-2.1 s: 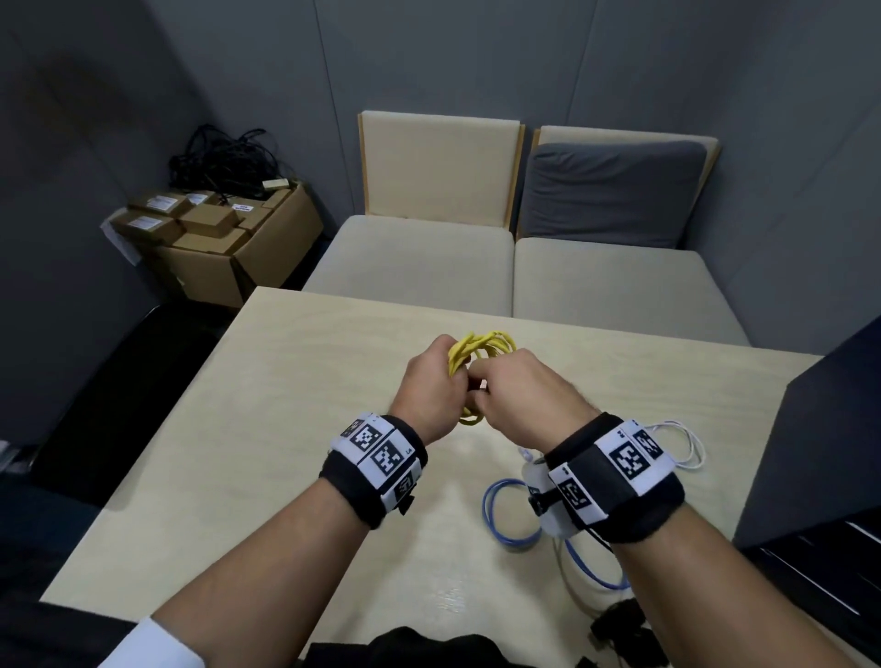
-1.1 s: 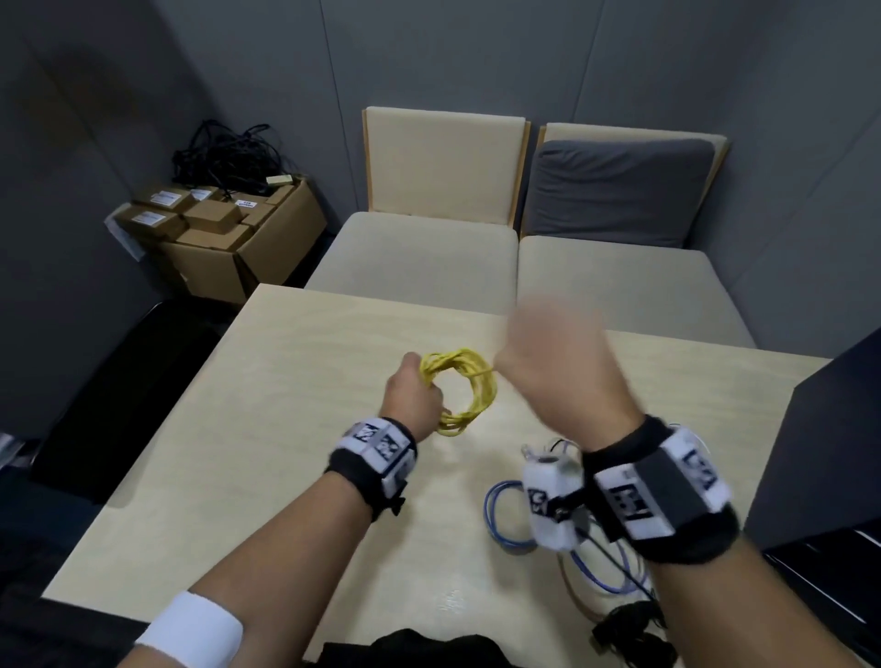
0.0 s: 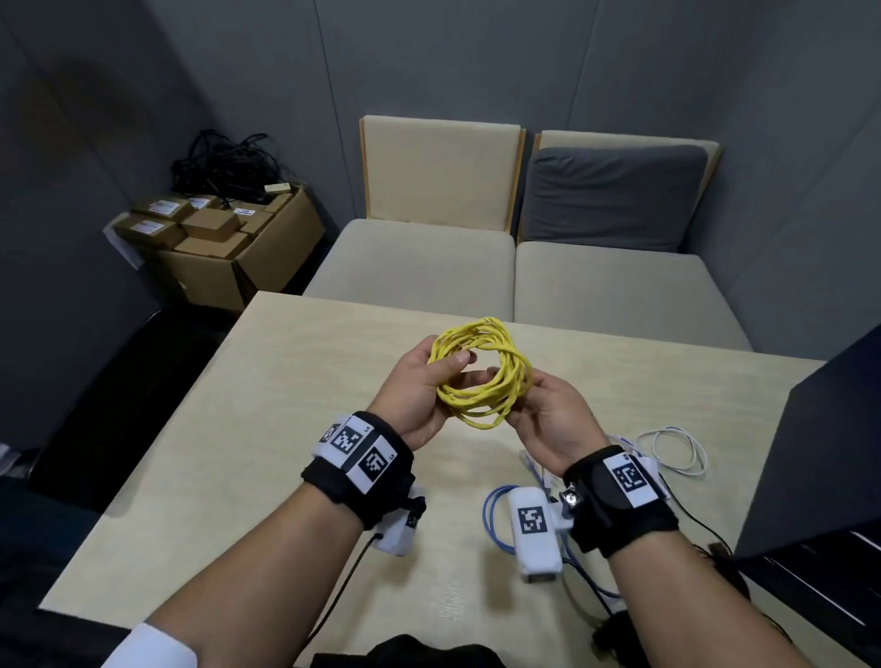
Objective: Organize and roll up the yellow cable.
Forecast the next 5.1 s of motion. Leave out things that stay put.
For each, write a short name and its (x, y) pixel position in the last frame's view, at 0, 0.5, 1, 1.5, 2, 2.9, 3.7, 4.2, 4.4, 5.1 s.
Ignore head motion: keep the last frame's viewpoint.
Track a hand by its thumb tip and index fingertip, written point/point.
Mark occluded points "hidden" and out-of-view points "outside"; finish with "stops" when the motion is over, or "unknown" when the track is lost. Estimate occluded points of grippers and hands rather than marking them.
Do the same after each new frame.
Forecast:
yellow network cable: (480, 372) (493, 372) (482, 367) (478, 404) (488, 388) (490, 392) (501, 389) stops
left hand: (466, 353)/(468, 340) (484, 356)/(481, 352) (478, 357)/(469, 358) (480, 373)/(471, 380) (473, 355)/(464, 362) (477, 355)/(473, 369) (499, 363)/(489, 362) (480, 405)/(505, 373) stops
right hand: (500, 382)/(489, 375) (503, 363)/(491, 350) (480, 377)/(464, 375) (488, 398)/(469, 405) (536, 373)/(522, 375) (482, 388)/(475, 358) (488, 404)/(493, 364) (491, 398)/(501, 364) (491, 404)/(503, 366) (497, 408)/(497, 373)

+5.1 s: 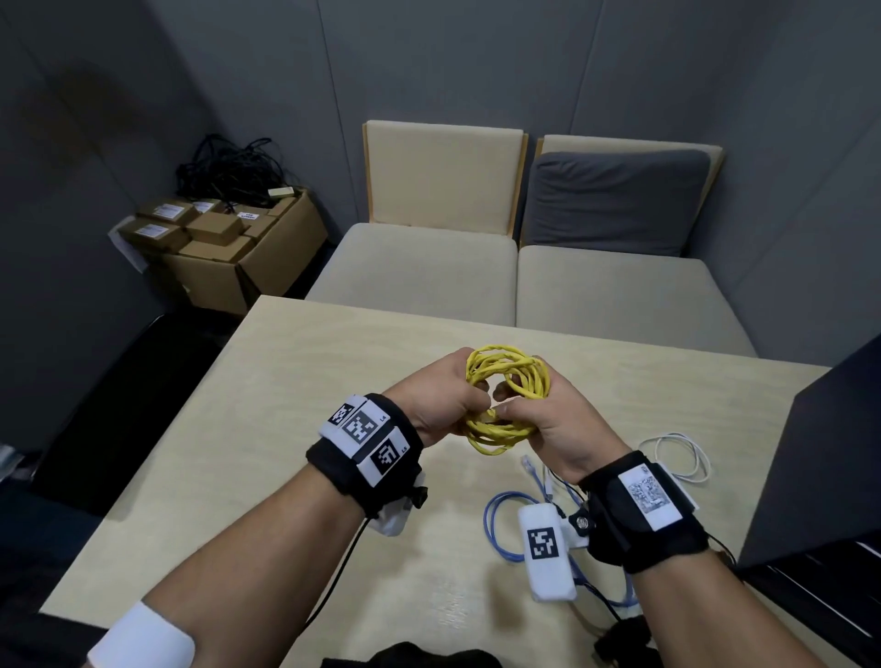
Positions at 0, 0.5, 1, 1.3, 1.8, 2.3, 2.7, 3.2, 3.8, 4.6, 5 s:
yellow network cable: (505, 397) (508, 404) (500, 396) (496, 388) (508, 443) (513, 434) (503, 422) (503, 423) (523, 415) (515, 390) (508, 404)
left hand: (484, 412)/(503, 378) (504, 398)/(502, 361) (511, 384)/(485, 360) (481, 375)/(470, 351) (506, 421)/(500, 354) (511, 419)/(511, 376) (501, 395)/(498, 375) (515, 375)/(503, 370) (516, 381)/(498, 367) (496, 376)/(502, 353) (479, 401)/(489, 369)
right hand: (498, 415)/(497, 379) (524, 355)/(516, 383) (538, 353)/(518, 380) (560, 358)/(528, 380) (487, 387)/(483, 389) (505, 349)/(500, 351) (488, 412)/(492, 398) (489, 407)/(520, 368) (501, 410)/(492, 403) (519, 394)/(519, 396) (556, 378)/(547, 376)

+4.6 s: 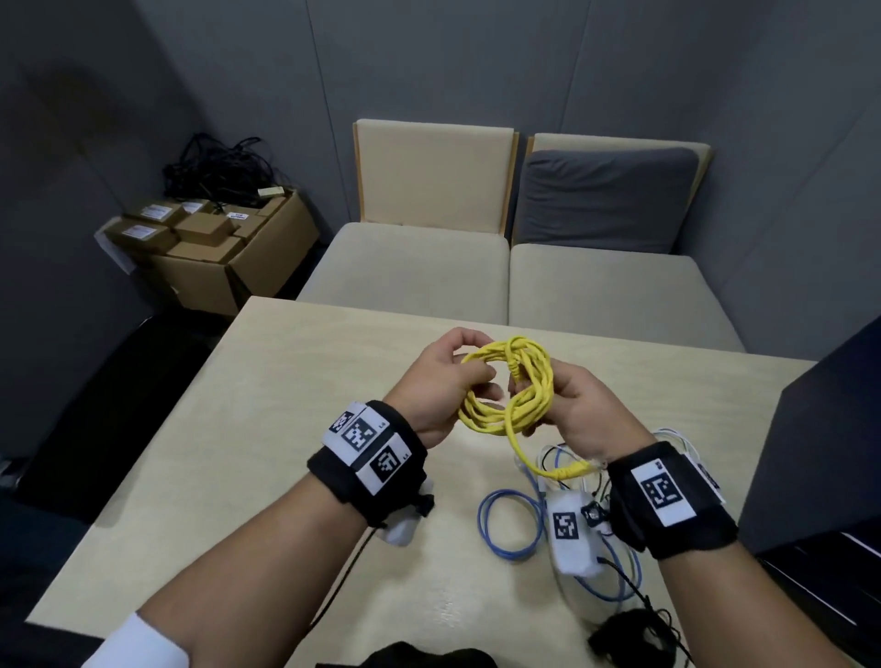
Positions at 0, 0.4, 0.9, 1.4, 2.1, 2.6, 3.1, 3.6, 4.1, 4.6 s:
yellow network cable: (507, 388) (500, 403) (508, 404) (503, 384) (498, 367) (512, 373) (516, 371) (508, 379) (509, 450) (613, 604)
left hand: (488, 375)/(493, 352) (471, 400)/(481, 368) (480, 378)/(494, 361) (487, 360)/(479, 332) (475, 356)/(486, 340) (502, 361)/(497, 351) (491, 353)/(502, 348) (476, 351)/(496, 357) (487, 449)/(486, 426) (591, 589)/(589, 561)
right hand: (511, 393)/(511, 395) (548, 376)/(539, 374) (552, 361)/(554, 343) (562, 354)/(545, 374) (510, 381)/(516, 379) (532, 394)/(544, 363) (532, 383)/(540, 362) (544, 369)/(535, 370) (545, 446)/(536, 449) (652, 617)/(654, 612)

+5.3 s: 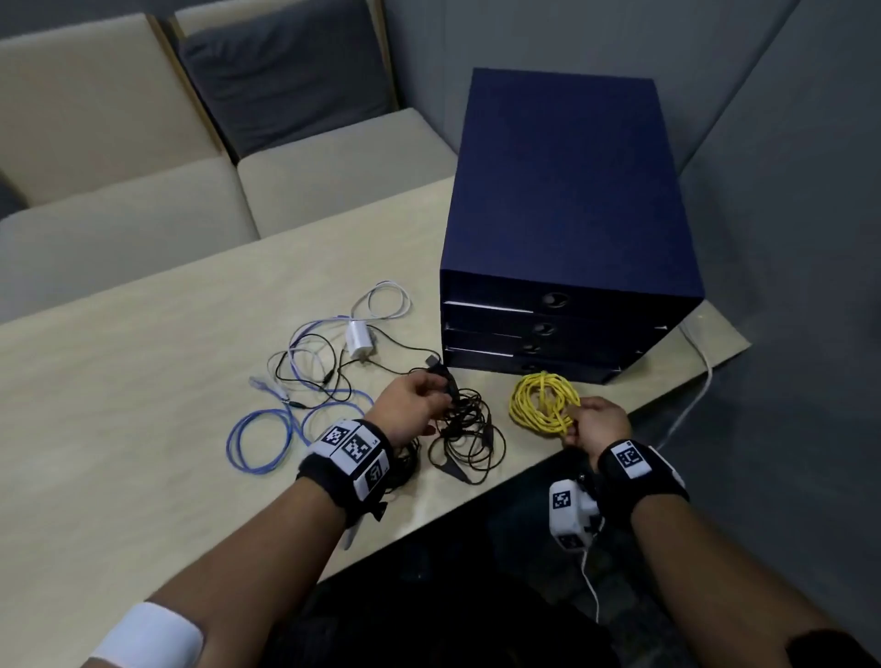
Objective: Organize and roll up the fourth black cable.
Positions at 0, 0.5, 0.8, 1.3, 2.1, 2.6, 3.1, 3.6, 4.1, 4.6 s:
thin black cable with inline switch: (468, 435) (468, 435) (468, 435) (475, 436) (125, 423) (3, 463) outside outside outside outside
left hand: (446, 397)/(449, 384) (419, 393)/(424, 385) (410, 401)/(415, 391) (442, 398)/(440, 390) (103, 362)/(87, 326) (42, 436)/(47, 415) outside/(23, 423) outside outside outside
right hand: (566, 410)/(568, 408) (564, 385)/(575, 387) (452, 411)/(470, 382) (495, 434)/(496, 417) (155, 341)/(140, 348) (107, 248)/(91, 281) outside (2, 195)/outside (64, 311)/(58, 291) (38, 202)/outside

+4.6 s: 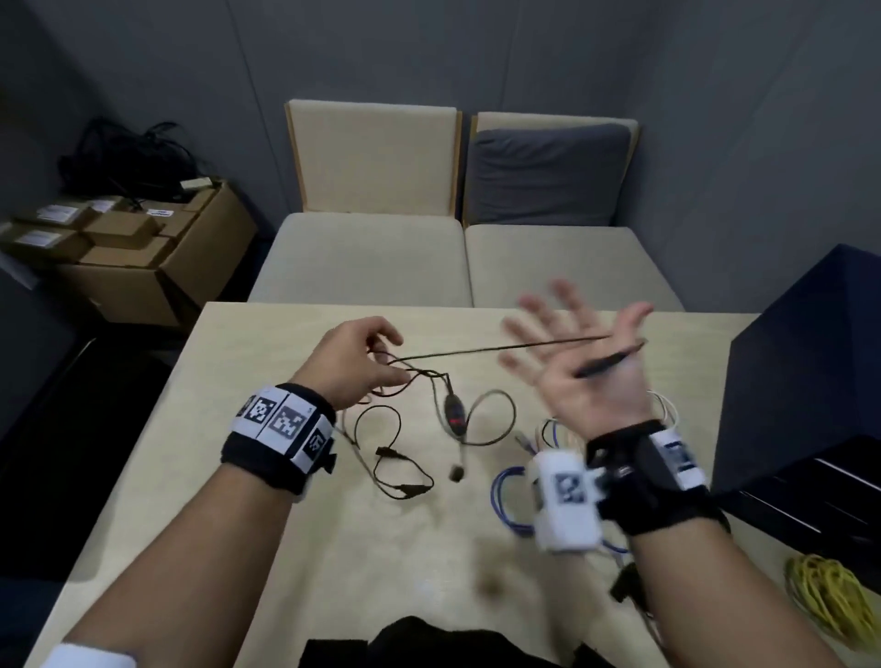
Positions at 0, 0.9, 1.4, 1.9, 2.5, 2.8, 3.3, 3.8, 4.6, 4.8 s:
thin black cable with inline switch: (427, 406) (432, 398) (526, 323) (517, 397) (464, 376) (469, 354) (536, 331) (468, 393) (440, 441) (437, 443)
left hand: (410, 375)/(398, 351) (390, 373)/(405, 351) (286, 317)/(284, 318) (527, 403)/(516, 392) (481, 343)/(481, 313) (452, 328)/(451, 300) (316, 342)/(320, 340) (446, 323)/(443, 327) (507, 323)/(503, 325) (480, 303)/(478, 292)
right hand: (654, 287)/(557, 285) (569, 262)/(584, 278) (803, 265)/(806, 291) (597, 186)/(594, 202) (472, 388)/(469, 390) (516, 334)/(520, 341) (696, 280)/(686, 297) (524, 324)/(528, 314) (508, 285)/(514, 271) (520, 263)/(542, 258)

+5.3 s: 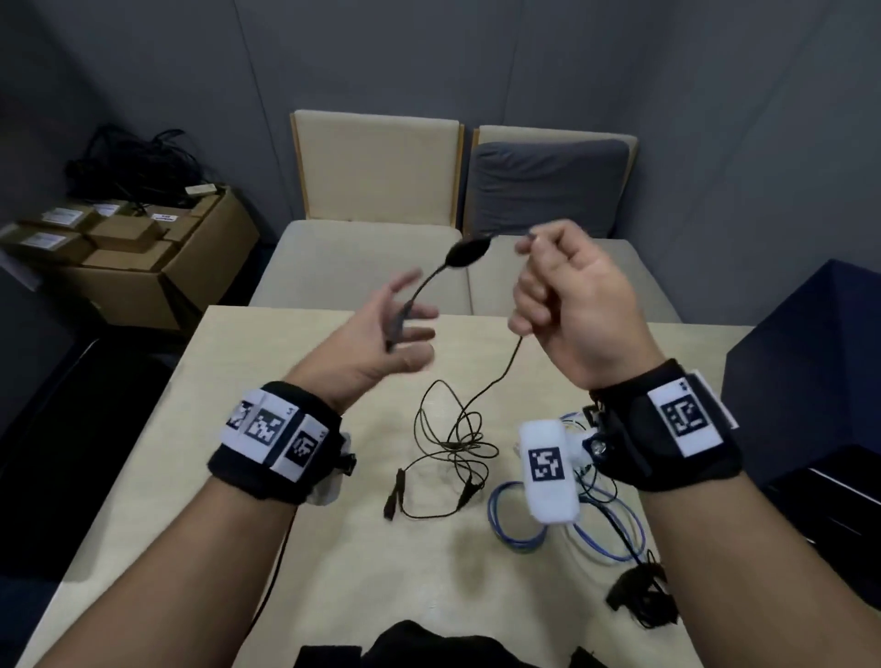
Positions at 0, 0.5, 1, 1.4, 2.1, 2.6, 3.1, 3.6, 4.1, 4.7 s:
thin black cable with inline switch: (452, 434) (428, 412) (437, 286) (417, 242) (402, 341) (474, 411) (480, 434) (469, 432) (444, 435) (444, 441)
left hand: (446, 359)/(427, 279) (415, 334)/(418, 348) (396, 220)/(402, 247) (375, 193)/(373, 200) (250, 352)/(250, 378) (418, 281)/(409, 228) (460, 320)/(447, 273) (432, 327)/(465, 319) (363, 258)/(386, 225) (346, 281)/(327, 242)
right hand: (531, 241)/(522, 251) (546, 243)/(541, 245) (410, 442)/(412, 435) (403, 414)/(414, 367) (613, 259)/(601, 269) (494, 215)/(485, 235) (467, 318)/(463, 330) (470, 277)/(480, 308) (443, 359)/(438, 378) (439, 390)/(431, 396)

